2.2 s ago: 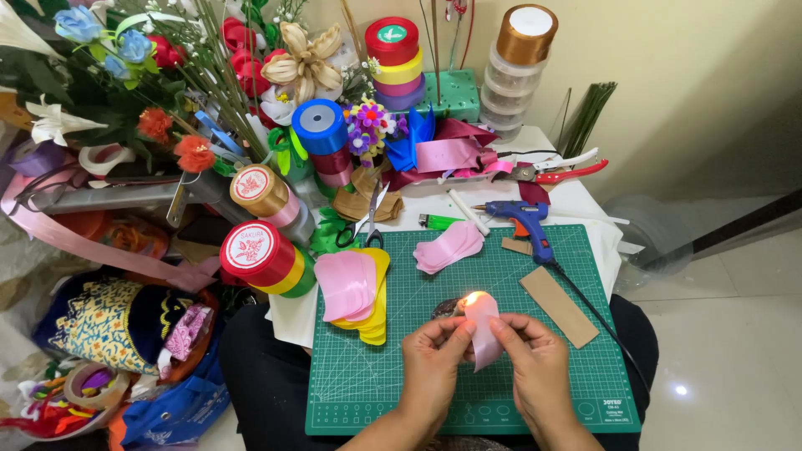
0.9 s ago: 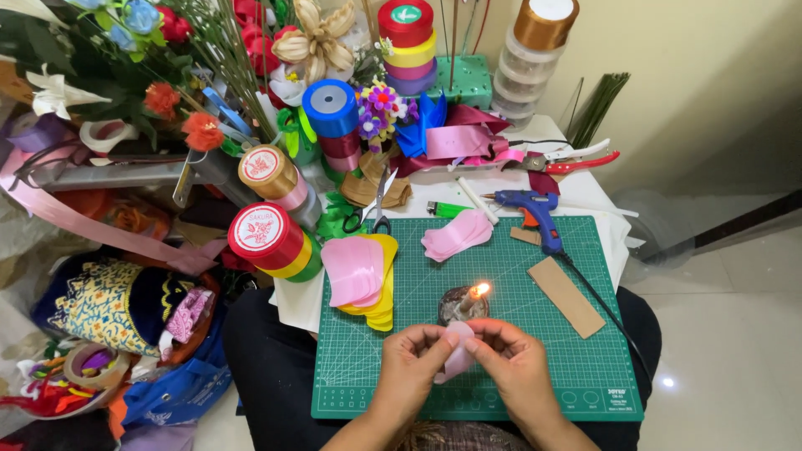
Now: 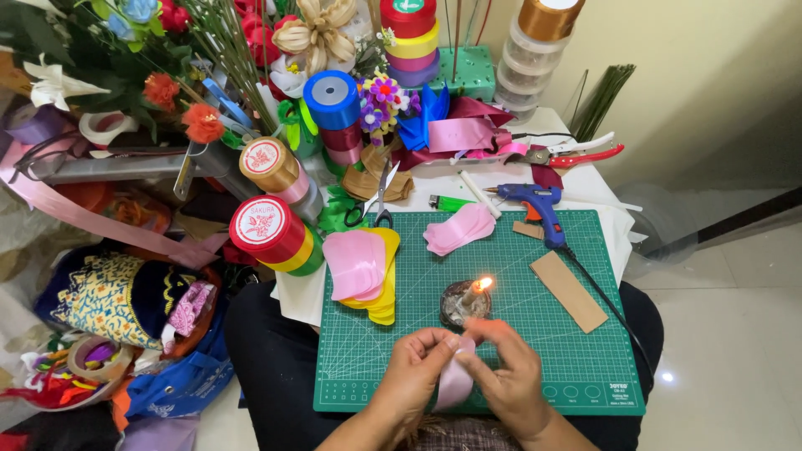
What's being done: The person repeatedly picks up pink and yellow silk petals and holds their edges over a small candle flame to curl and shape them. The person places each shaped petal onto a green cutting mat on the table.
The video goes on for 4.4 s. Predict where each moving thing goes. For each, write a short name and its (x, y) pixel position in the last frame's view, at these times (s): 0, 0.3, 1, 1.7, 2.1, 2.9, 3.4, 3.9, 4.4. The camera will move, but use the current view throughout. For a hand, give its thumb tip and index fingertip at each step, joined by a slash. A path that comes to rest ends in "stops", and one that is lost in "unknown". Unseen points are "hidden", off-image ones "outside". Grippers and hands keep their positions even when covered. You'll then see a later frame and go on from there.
pink silk petal: (455, 376) (462, 348) (462, 357) (478, 326) (482, 323) (498, 321) (502, 317) (494, 324) (481, 324)
left hand: (455, 338)/(459, 345) (463, 347)/(453, 318) (461, 341)/(451, 309) (468, 316)/(472, 321) (471, 314)/(476, 317) (491, 310)/(494, 314) (494, 310)/(496, 311) (487, 321)/(487, 325) (473, 323)/(473, 324)
right hand: (460, 354)/(468, 327) (457, 351)/(454, 352) (476, 380)/(480, 374) (484, 316)/(482, 318) (487, 315)/(485, 316) (505, 313)/(506, 314) (512, 305)/(511, 305) (502, 315)/(503, 314) (488, 311)/(488, 312)

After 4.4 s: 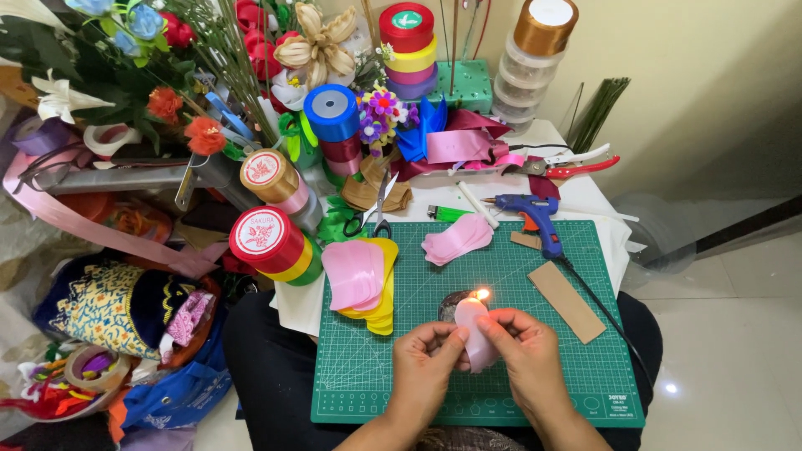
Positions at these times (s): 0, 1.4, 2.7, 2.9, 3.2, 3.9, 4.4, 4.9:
pink silk petal: (475, 333) (446, 381) (412, 350) (416, 291) (468, 233) (460, 238) stops
pink silk petal: (353, 272) (353, 272) (353, 272) (353, 272) (353, 272) (353, 272) (350, 277) (333, 332)
left hand: (466, 332)/(466, 333) (444, 360)/(447, 367) (396, 356)/(405, 346) (401, 294)/(405, 281) (445, 223)/(453, 207) (386, 239)/(388, 226) (345, 310)/(350, 283) (348, 320)/(345, 281)
right hand: (482, 321)/(482, 322) (452, 364)/(448, 361) (472, 376)/(468, 365) (492, 385)/(498, 396) (530, 374)/(521, 401) (525, 379)/(532, 410) (510, 376)/(492, 379) (493, 383)/(481, 377)

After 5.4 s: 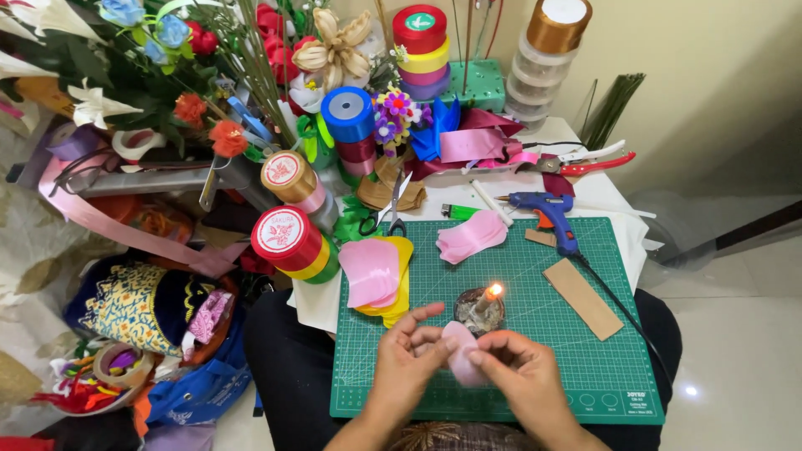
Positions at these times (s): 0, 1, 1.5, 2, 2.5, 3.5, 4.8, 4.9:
pink silk petal: (461, 352) (506, 321) (506, 320) (515, 323) (525, 323) (528, 314) (479, 349) (479, 366)
left hand: (455, 341)/(443, 307) (478, 316)/(476, 326) (481, 315)/(480, 324) (492, 319)/(488, 328) (500, 318)/(497, 327) (510, 327)/(509, 331) (475, 342)/(472, 347) (477, 354)/(474, 357)
right hand: (472, 356)/(473, 349) (498, 313)/(494, 316) (499, 312)/(496, 315) (509, 317)/(507, 318) (518, 316)/(516, 318) (526, 301)/(524, 301) (488, 335)/(485, 323) (484, 340)/(482, 330)

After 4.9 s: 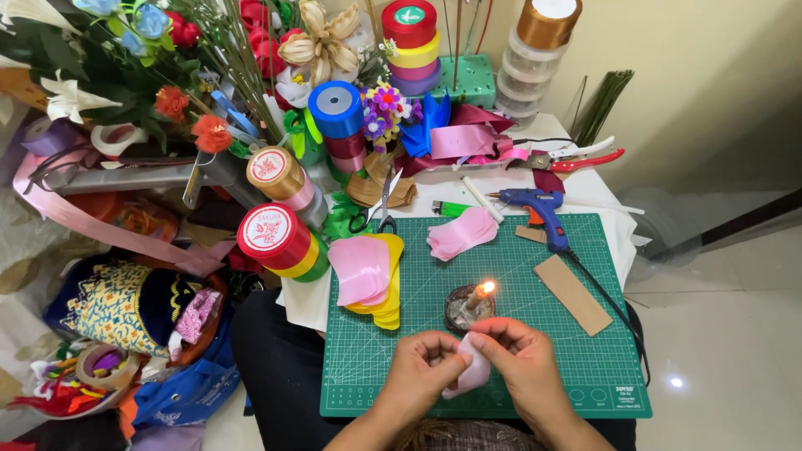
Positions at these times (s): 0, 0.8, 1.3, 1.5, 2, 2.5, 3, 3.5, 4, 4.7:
pink silk petal: (470, 366) (465, 386) (457, 355) (466, 351) (464, 361) (486, 343) (479, 332) (484, 330) (493, 332) (506, 325)
left hand: (468, 352)/(465, 355) (465, 345)/(462, 360) (451, 335)/(448, 321) (471, 369)/(456, 330) (452, 346)/(439, 316) (482, 338)/(481, 329) (470, 322)/(470, 335) (476, 322)/(475, 334) (486, 324)/(484, 336) (501, 314)/(499, 325)
right hand: (476, 338)/(473, 328) (465, 360)/(469, 363) (465, 360)/(473, 324) (475, 356)/(485, 324) (488, 375)/(486, 355) (491, 332)/(492, 328) (486, 314)/(483, 320) (492, 313)/(491, 316) (503, 315)/(501, 317) (518, 308)/(515, 313)

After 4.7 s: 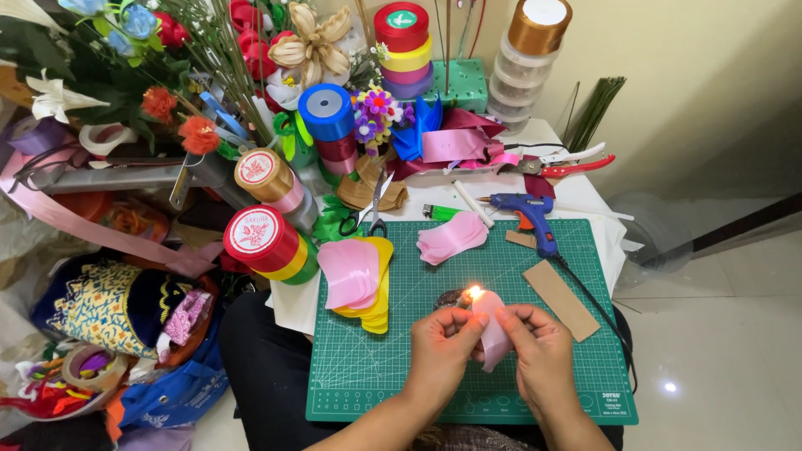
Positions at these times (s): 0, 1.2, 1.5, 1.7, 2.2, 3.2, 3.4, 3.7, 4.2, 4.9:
pink silk petal: (491, 328) (474, 334) (467, 332) (461, 340) (452, 364) (445, 358) (442, 364) (417, 270) (468, 225) (452, 236)
left hand: (486, 318)/(484, 329) (467, 327)/(462, 337) (458, 326)/(455, 335) (450, 326)/(452, 329) (453, 340)/(455, 348) (433, 349)/(438, 331) (433, 371)/(436, 369) (406, 289)/(407, 285) (434, 239)/(448, 238) (339, 298)/(348, 272)
right hand: (503, 312)/(501, 316) (484, 317)/(482, 319) (476, 317)/(475, 317) (471, 329)/(470, 327) (460, 343)/(458, 336) (456, 357)/(465, 324) (459, 356)/(467, 327) (479, 370)/(472, 360) (483, 374)/(479, 368) (506, 358)/(490, 376)

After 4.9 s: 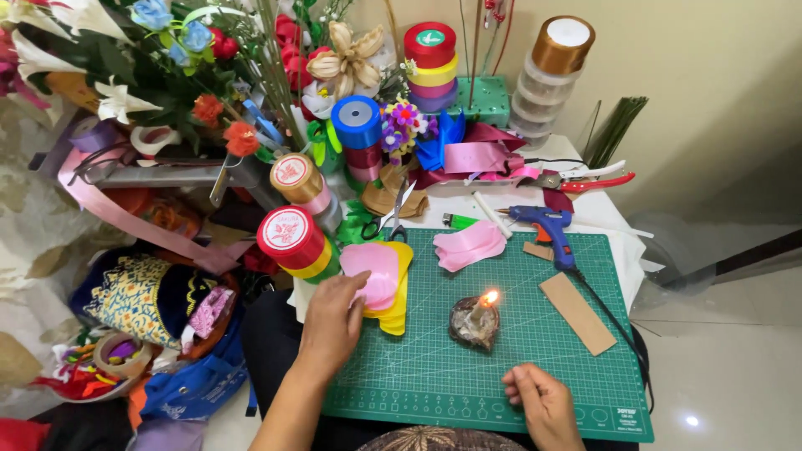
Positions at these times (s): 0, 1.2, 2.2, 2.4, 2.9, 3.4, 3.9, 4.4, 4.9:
pink silk petal: (372, 272) (460, 383) (492, 338) (490, 337) (486, 337) (483, 337) stops
left hand: (358, 300)/(368, 275) (456, 364)/(446, 318) (486, 327)/(489, 332) (485, 325)/(488, 330) (481, 324)/(484, 331) (477, 327)/(480, 331) (476, 334)/(475, 336) (474, 338)/(473, 340) (473, 339)/(470, 343)
right hand: (519, 369)/(502, 386) (459, 377)/(465, 373) (501, 335)/(495, 335) (500, 333)/(493, 332) (496, 330)/(490, 332) (495, 329)/(490, 333) (493, 328)/(488, 328) (490, 324)/(488, 327) (484, 320)/(484, 323)

